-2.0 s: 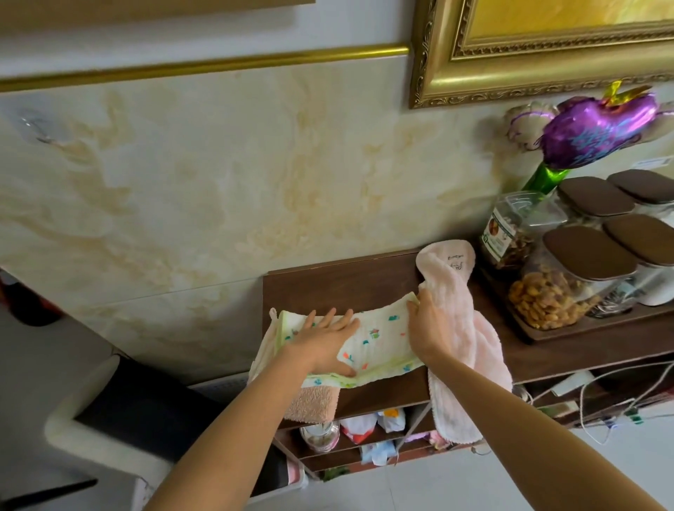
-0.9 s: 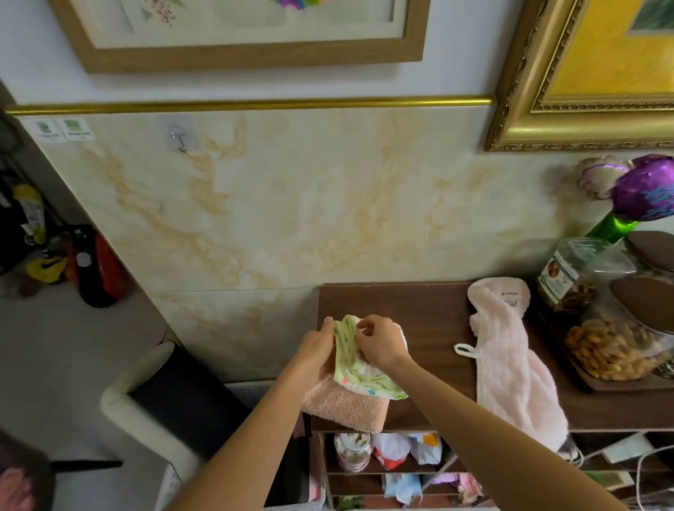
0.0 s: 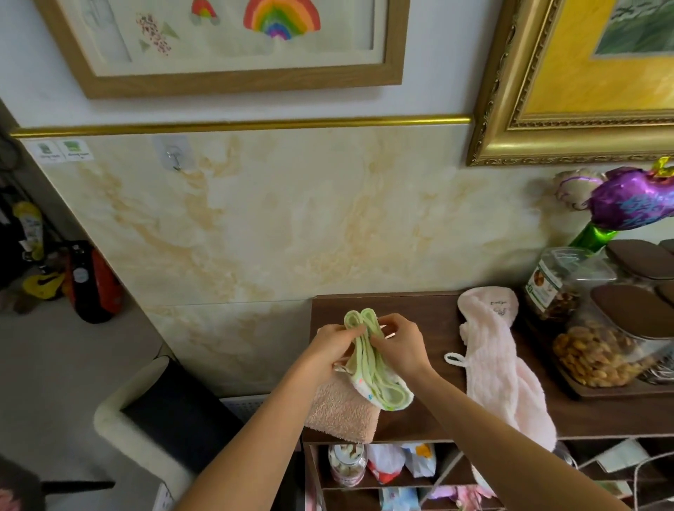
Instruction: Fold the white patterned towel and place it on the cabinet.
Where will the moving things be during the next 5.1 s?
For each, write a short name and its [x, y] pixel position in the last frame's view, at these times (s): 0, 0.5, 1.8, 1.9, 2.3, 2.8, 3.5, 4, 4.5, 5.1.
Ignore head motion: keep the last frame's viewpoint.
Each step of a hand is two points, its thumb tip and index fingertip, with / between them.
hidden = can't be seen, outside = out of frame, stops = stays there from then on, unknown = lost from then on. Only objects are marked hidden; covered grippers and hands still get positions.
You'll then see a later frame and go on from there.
white patterned towel with green trim: [375, 367] [384, 334] [379, 313] [379, 313] [370, 309] [352, 322] [347, 348] [339, 383] [343, 385] [342, 348]
left hand: [364, 328]/[365, 337] [387, 284]/[389, 300] [369, 265]/[358, 274] [370, 263]/[356, 275] [338, 283]/[352, 297] [325, 313]/[337, 317] [329, 304]/[316, 314] [322, 332]/[311, 340] [340, 372]/[346, 345] [342, 343]/[335, 312]
right hand: [369, 331]/[373, 322] [408, 323]/[383, 312] [405, 281]/[410, 275] [406, 279]/[410, 271] [395, 280]/[391, 264] [386, 311]/[365, 286] [362, 328]/[362, 339] [369, 365]/[380, 340] [343, 376]/[361, 343] [346, 347]/[356, 318]

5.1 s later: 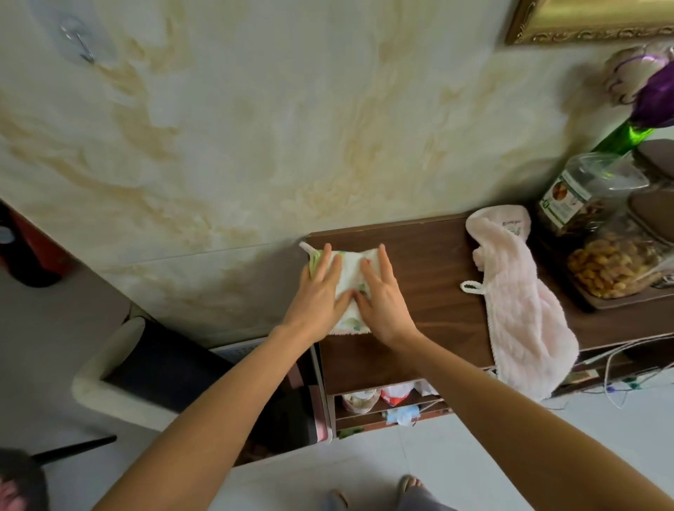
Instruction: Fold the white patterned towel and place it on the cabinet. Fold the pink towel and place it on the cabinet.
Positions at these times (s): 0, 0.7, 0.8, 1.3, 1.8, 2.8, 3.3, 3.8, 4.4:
white patterned towel with green trim: [350, 290] [348, 272] stops
pink embroidered towel: [520, 303] [520, 303] [520, 303] [574, 297] [528, 273] [462, 159] [457, 285] [429, 288] [472, 311]
left hand: [352, 286]/[338, 252] [449, 275]/[467, 235] [462, 287]/[497, 253] [515, 271]/[514, 272] [474, 235]/[461, 243] [380, 93]/[339, 117] [364, 215]/[348, 225] [333, 235]/[325, 258] [465, 244]/[462, 246]
right hand: [356, 289]/[362, 255] [467, 309]/[487, 284] [475, 328]/[486, 311] [597, 247]/[592, 250] [572, 193]/[570, 198] [603, 105]/[579, 111] [528, 194]/[526, 196] [489, 224]/[501, 231] [470, 236]/[478, 235]

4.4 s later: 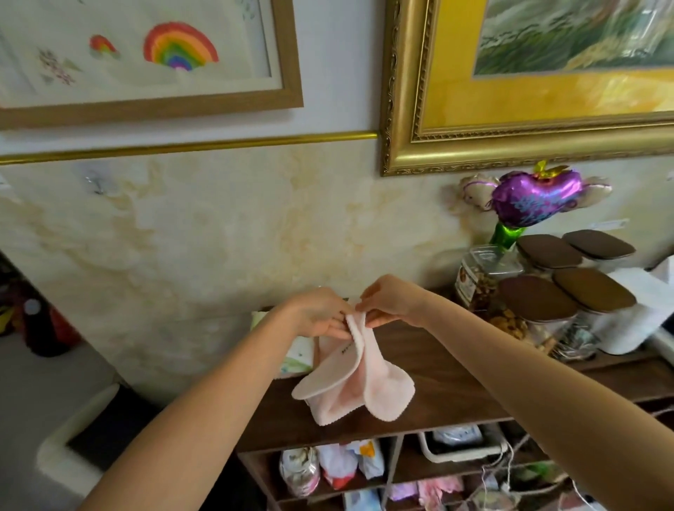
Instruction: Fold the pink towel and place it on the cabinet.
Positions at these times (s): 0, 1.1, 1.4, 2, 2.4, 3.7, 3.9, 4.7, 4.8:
pink embroidered towel: [354, 374] [388, 312] [375, 372] [366, 395] [353, 388] [393, 378] [394, 382] [409, 379] [410, 379]
left hand: [351, 317]/[356, 320] [354, 309]/[351, 311] [336, 313]/[321, 326] [377, 333]/[378, 308] [362, 318]/[373, 313] [412, 361]/[392, 334] [399, 345]/[379, 322] [421, 407]/[407, 350] [424, 416]/[412, 346]
right hand: [356, 311]/[360, 310] [417, 239]/[416, 245] [414, 285]/[418, 292] [378, 327]/[386, 327] [395, 381]/[401, 373] [440, 357]/[425, 335] [443, 357]/[431, 335] [463, 359]/[452, 326] [464, 356]/[452, 321]

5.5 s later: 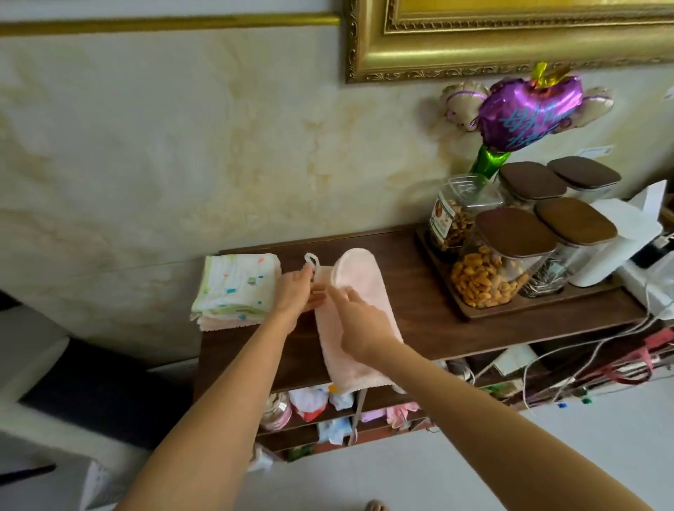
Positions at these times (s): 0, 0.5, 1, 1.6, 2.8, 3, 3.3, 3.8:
pink embroidered towel: [357, 318] [348, 313] [345, 321] [351, 328] [352, 325] [348, 326] [347, 326] [354, 341]
left hand: [311, 265]/[319, 277] [309, 278]/[308, 286] [314, 287]/[316, 275] [323, 289]/[324, 269] [368, 357]/[346, 303] [356, 366]/[344, 310] [339, 402]/[343, 324] [335, 384]/[347, 349]
right hand: [351, 327]/[329, 280] [346, 382]/[343, 359] [343, 344]/[335, 341] [340, 274]/[349, 271] [403, 396]/[375, 346] [396, 382]/[367, 350] [391, 386]/[364, 351] [372, 377]/[364, 359]

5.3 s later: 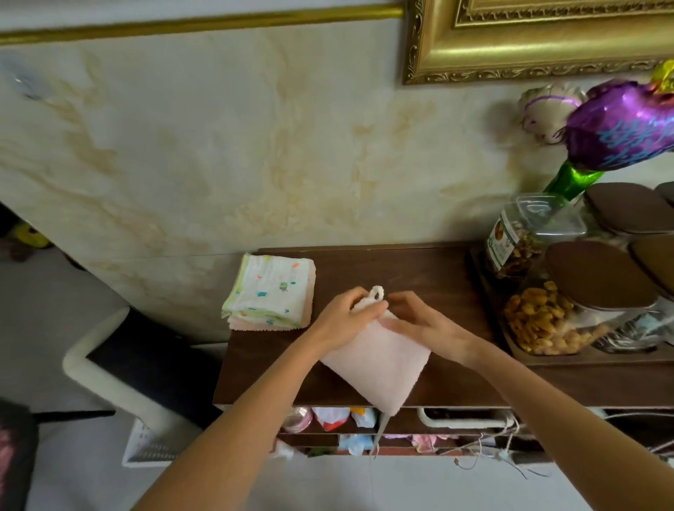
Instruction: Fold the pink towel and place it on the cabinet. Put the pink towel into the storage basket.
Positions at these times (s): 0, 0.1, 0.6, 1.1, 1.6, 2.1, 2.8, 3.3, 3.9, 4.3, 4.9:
white patterned towel with green trim: [270, 289] [270, 289] [270, 289] [270, 289] [265, 323] [280, 340] outside outside hidden hidden outside
peach terry towel: [270, 325] [270, 325] [270, 325] [270, 325] [258, 330] hidden hidden hidden hidden hidden outside
pink embroidered towel: [377, 356] [365, 357] [228, 256] [222, 269] [228, 277] [244, 294] hidden hidden hidden outside outside
left hand: [388, 299]/[381, 309] [379, 300]/[370, 308] [250, 214]/[259, 236] [267, 238]/[260, 255] [255, 252]/[254, 282] [292, 254]/[284, 265] unknown
right hand: [382, 317]/[381, 303] [366, 319]/[362, 323] [284, 221]/[280, 255] [290, 245]/[292, 272] [279, 255]/[305, 282] [323, 271]/[331, 282] unknown

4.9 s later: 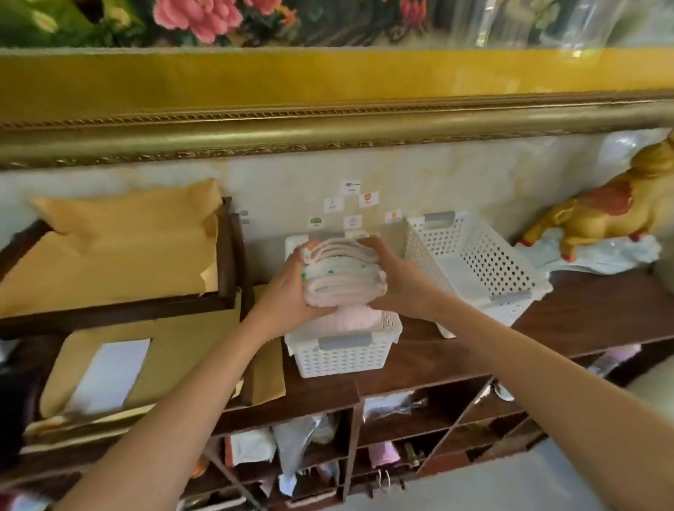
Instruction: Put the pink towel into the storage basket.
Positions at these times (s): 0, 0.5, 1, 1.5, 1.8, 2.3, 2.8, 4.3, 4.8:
white patterned towel with green trim: [342, 271] [341, 286] [342, 329] [353, 302] [353, 301] [356, 295] hidden hidden hidden
peach terry towel: [339, 251] [338, 272] [343, 317] [348, 302] [352, 293] [356, 280] hidden hidden hidden
pink embroidered towel: [344, 295] [363, 313] [358, 350] [369, 305] [369, 301] [377, 297] [377, 297] hidden hidden
left hand: [345, 306]/[327, 246] [335, 321]/[325, 265] [332, 390]/[327, 304] [341, 332]/[337, 277] [365, 335]/[335, 276] [346, 277]/[334, 258] outside unknown
right hand: [358, 305]/[358, 241] [361, 316]/[349, 261] [364, 351]/[347, 306] [350, 281]/[351, 288] [345, 276]/[346, 291] [356, 247]/[360, 263] [146, 419]/[169, 429] unknown

